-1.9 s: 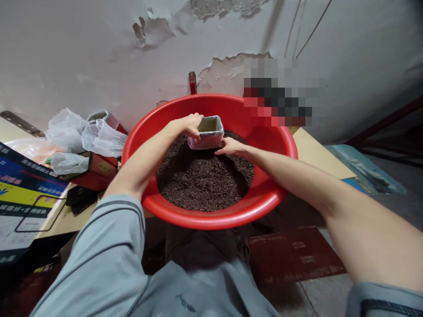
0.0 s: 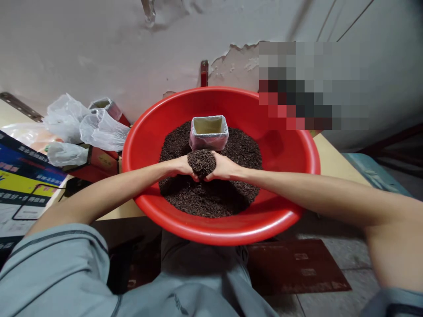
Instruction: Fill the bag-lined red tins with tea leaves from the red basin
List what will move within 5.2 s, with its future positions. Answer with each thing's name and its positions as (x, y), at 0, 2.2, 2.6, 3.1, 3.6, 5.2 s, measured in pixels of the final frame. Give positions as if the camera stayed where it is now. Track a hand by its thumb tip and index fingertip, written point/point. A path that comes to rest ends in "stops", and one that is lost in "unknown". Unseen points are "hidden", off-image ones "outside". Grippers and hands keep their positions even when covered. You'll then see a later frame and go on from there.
dark loose tea leaves: (202, 162) (209, 183) (211, 176) (210, 159) (213, 113) (211, 185)
left hand: (199, 183)/(204, 166) (199, 203)/(196, 169) (203, 194)/(201, 168) (200, 180)/(200, 153) (200, 132)/(202, 116) (184, 188)/(182, 169)
right hand: (206, 180)/(204, 156) (216, 203)/(218, 174) (213, 192)/(215, 173) (211, 179)/(206, 157) (214, 130)/(217, 117) (235, 198)/(235, 176)

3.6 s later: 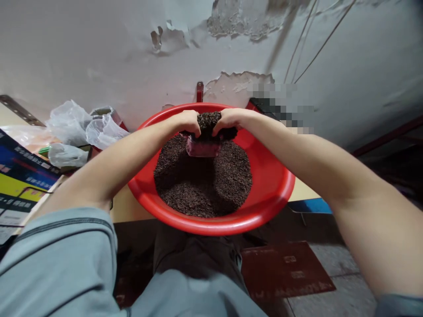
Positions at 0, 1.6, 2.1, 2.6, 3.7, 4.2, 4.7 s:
dark loose tea leaves: (208, 123) (205, 189) (203, 190) (202, 182) (202, 179) (205, 174) (200, 164)
left hand: (198, 138)/(199, 125) (180, 190)/(179, 173) (174, 184)/(175, 168) (175, 167)/(172, 150) (195, 182)/(185, 168) (198, 182)/(199, 169) (196, 174)/(200, 159)
right hand: (210, 137)/(212, 126) (228, 199)/(227, 181) (234, 192)/(228, 178) (225, 166)/(224, 149) (208, 182)/(214, 170) (208, 180)/(207, 168) (206, 171)/(202, 160)

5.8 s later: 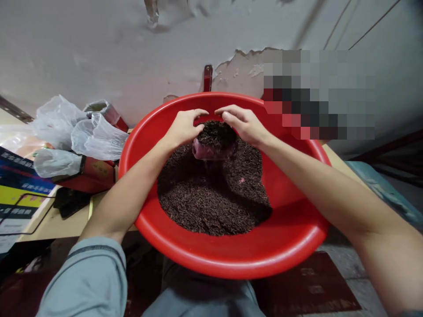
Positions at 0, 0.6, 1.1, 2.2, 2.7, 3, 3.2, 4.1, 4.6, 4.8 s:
translucent plastic liner bag: (213, 151) (206, 152) (206, 150) (207, 146) (203, 149) (203, 148) (202, 148) (212, 149) (211, 151) (213, 145)
left hand: (201, 127)/(210, 116) (203, 154)/(203, 116) (200, 154)/(196, 116) (191, 157)/(191, 125) stops
right hand: (219, 116)/(212, 114) (208, 150)/(202, 129) (208, 151)/(202, 129) (207, 150)/(203, 129) (203, 150)/(200, 129) (204, 147)/(201, 127) (203, 148)/(200, 127) (219, 149)/(223, 143) (219, 148)/(213, 137) (249, 121)/(243, 118)

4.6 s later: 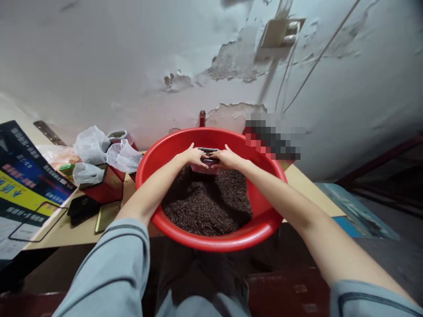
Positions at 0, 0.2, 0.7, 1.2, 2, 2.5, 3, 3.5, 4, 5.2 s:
dark loose tea leaves: (206, 203) (206, 203) (206, 203) (206, 165) (208, 206) stops
left hand: (208, 164)/(209, 157) (189, 147)/(188, 138) (199, 189)/(193, 176) (199, 172)/(204, 165) (195, 145)/(199, 136) (204, 162)/(208, 157) (200, 160)/(198, 141) (191, 190)/(188, 180) (187, 185)/(189, 182) (189, 182)/(189, 172)
right hand: (212, 165)/(208, 158) (232, 147)/(229, 145) (210, 192)/(213, 185) (210, 169)/(208, 167) (209, 160)/(202, 159) (203, 187)/(200, 191) (216, 153)/(210, 150) (218, 152)/(212, 155) (223, 154)/(213, 159) (227, 152)/(215, 155)

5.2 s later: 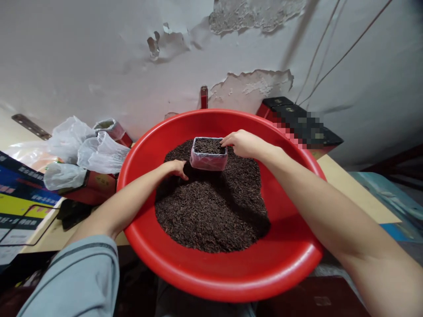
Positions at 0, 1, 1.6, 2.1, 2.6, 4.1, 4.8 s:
translucent plastic liner bag: (209, 158) (210, 159) (201, 159) (208, 160) (202, 159) (210, 159) (207, 136)
left hand: (187, 181)/(188, 168) (183, 149)/(185, 136) (182, 168)/(184, 165) (203, 140)/(209, 134) unknown
right hand: (235, 144)/(219, 147) (226, 148)/(212, 151) (203, 163)/(195, 148) (209, 150)/(207, 130) (209, 164)/(201, 141) (215, 140)/(219, 128) (249, 117)/(255, 99)

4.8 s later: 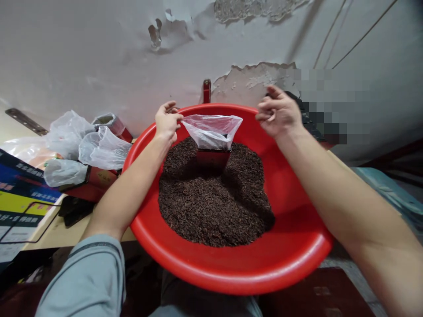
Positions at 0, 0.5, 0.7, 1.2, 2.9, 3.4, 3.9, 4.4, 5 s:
red rectangular tea tin: (213, 156) (213, 156) (213, 156) (213, 156) (249, 239) (234, 181) (226, 172) (241, 178) (195, 191)
translucent plastic liner bag: (211, 130) (211, 132) (212, 134) (215, 133) (247, 221) (239, 150) (222, 153) (232, 142) (199, 177)
left hand: (181, 118)/(177, 103) (201, 144)/(203, 127) (198, 135)/(197, 118) (193, 134)/(192, 129) (227, 180)/(234, 172) (209, 123)/(210, 127) (201, 131)/(187, 109) unknown
right hand: (255, 110)/(262, 93) (221, 143)/(216, 118) (229, 137)/(223, 134) (236, 140)/(228, 123) (215, 224)/(188, 226) (228, 129)/(233, 142) (215, 138)/(214, 133) (220, 135)/(219, 143) (184, 170)/(171, 154)

